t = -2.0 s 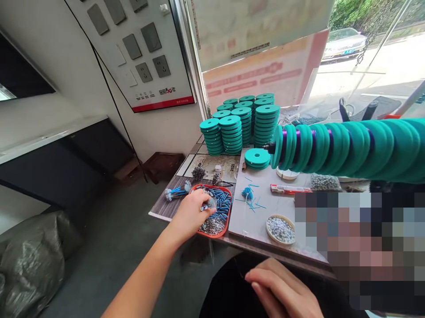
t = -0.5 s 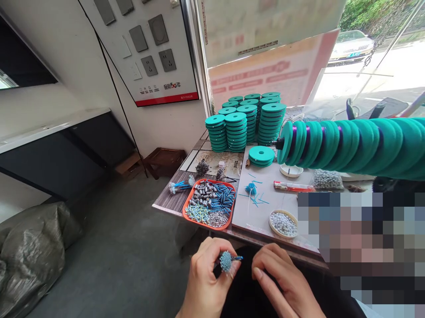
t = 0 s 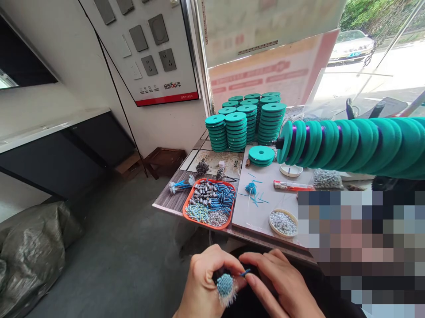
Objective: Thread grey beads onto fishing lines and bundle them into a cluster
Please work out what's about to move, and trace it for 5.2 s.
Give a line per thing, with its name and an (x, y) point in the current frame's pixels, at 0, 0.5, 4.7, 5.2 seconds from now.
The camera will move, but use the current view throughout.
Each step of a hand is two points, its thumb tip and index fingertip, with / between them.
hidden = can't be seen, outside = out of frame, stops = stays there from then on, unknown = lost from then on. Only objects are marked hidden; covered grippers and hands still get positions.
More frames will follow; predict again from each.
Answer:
light blue bead bundle: (225, 285) (198, 252) hidden (212, 262)
left hand: (245, 275)/(242, 278) (227, 267)/(219, 257) unknown
right hand: (248, 275)/(241, 271) (251, 272)/(244, 273) (259, 272)/(248, 269) (250, 276)/(245, 284)

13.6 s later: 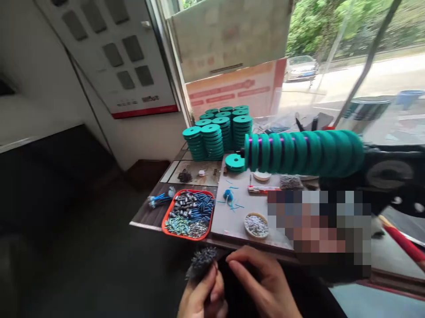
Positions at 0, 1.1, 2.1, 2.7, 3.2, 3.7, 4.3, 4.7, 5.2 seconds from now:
dark grey bead cluster: (203, 261) (198, 288) (197, 278) (198, 280) (199, 284) (197, 286) (194, 285) (197, 285) (195, 290)
thin fishing line: hidden hidden (217, 297) (218, 296) (217, 302) (217, 302) (214, 305) (216, 296) (218, 288)
left hand: (212, 266)/(211, 295) (212, 291)/(212, 294) (207, 279)/(203, 295) (211, 279)/(204, 300) (212, 283)/(206, 300) (210, 286)/(205, 304) (207, 285)/(203, 303) (209, 285)/(207, 299) (210, 293)/(207, 302)

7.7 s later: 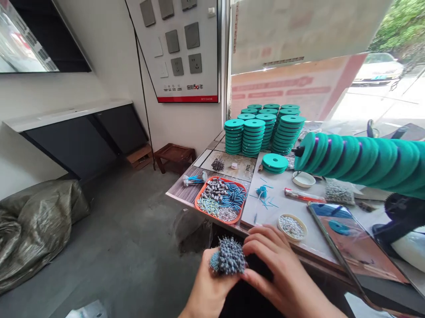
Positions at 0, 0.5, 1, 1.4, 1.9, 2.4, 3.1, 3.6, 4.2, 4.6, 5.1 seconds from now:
light blue bead bundle: (215, 262) (203, 222) (194, 194) (189, 177) (225, 178) (216, 213) (218, 235) (219, 236) (220, 240) (220, 244) (219, 248)
dark grey bead cluster: (231, 256) (227, 213) (225, 183) (223, 166) (232, 169) stops
small grey cylindrical bead: hidden hidden hidden hidden hidden (233, 216) (239, 241) (238, 242) (242, 248) (249, 250) (250, 253)
thin fishing line: hidden hidden (243, 247) (247, 246) (253, 246) (259, 245) (247, 264) (250, 261) (253, 258) hidden hidden
right hand: (243, 263)/(246, 257) (249, 255)/(243, 263) (258, 253)/(259, 272) (254, 262)/(248, 264) (258, 262)/(254, 269) (270, 256)/(269, 267) (256, 263)/(255, 276) (253, 263)/(253, 277) (261, 254)/(259, 265) (272, 246)/(269, 265) (271, 247)/(271, 268)

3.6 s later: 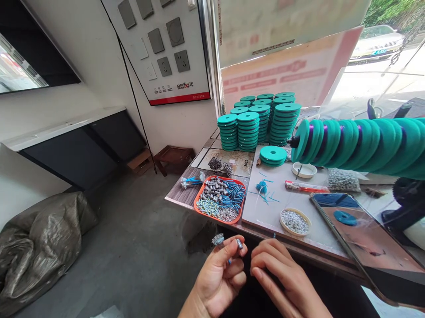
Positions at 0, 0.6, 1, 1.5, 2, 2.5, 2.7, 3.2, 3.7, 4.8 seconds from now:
light blue bead bundle: (218, 240) (220, 244) (220, 248) (220, 253) (221, 259) (221, 258) (208, 250) (209, 249) (212, 252) (189, 171)
small grey cylindrical bead: (239, 244) (243, 250) (250, 252) (251, 255) (254, 258) (255, 260) (256, 256) hidden hidden hidden
left hand: (237, 243)/(242, 240) (241, 251)/(241, 246) (251, 255)/(243, 247) (256, 258)/(245, 249) (258, 261)/(246, 248) (256, 259)/(245, 248) (244, 256)/(235, 246) (243, 260)/(234, 246) (240, 254)/(236, 242) (192, 178)/(195, 176)
right hand: (254, 267)/(256, 281) (262, 256)/(261, 268) (273, 248)/(272, 266) (271, 249)/(274, 270) (261, 255)/(266, 273) (258, 262)/(251, 264) (261, 262)/(252, 256) (256, 268)/(250, 272) (258, 266)/(258, 279) (258, 270)/(256, 276)

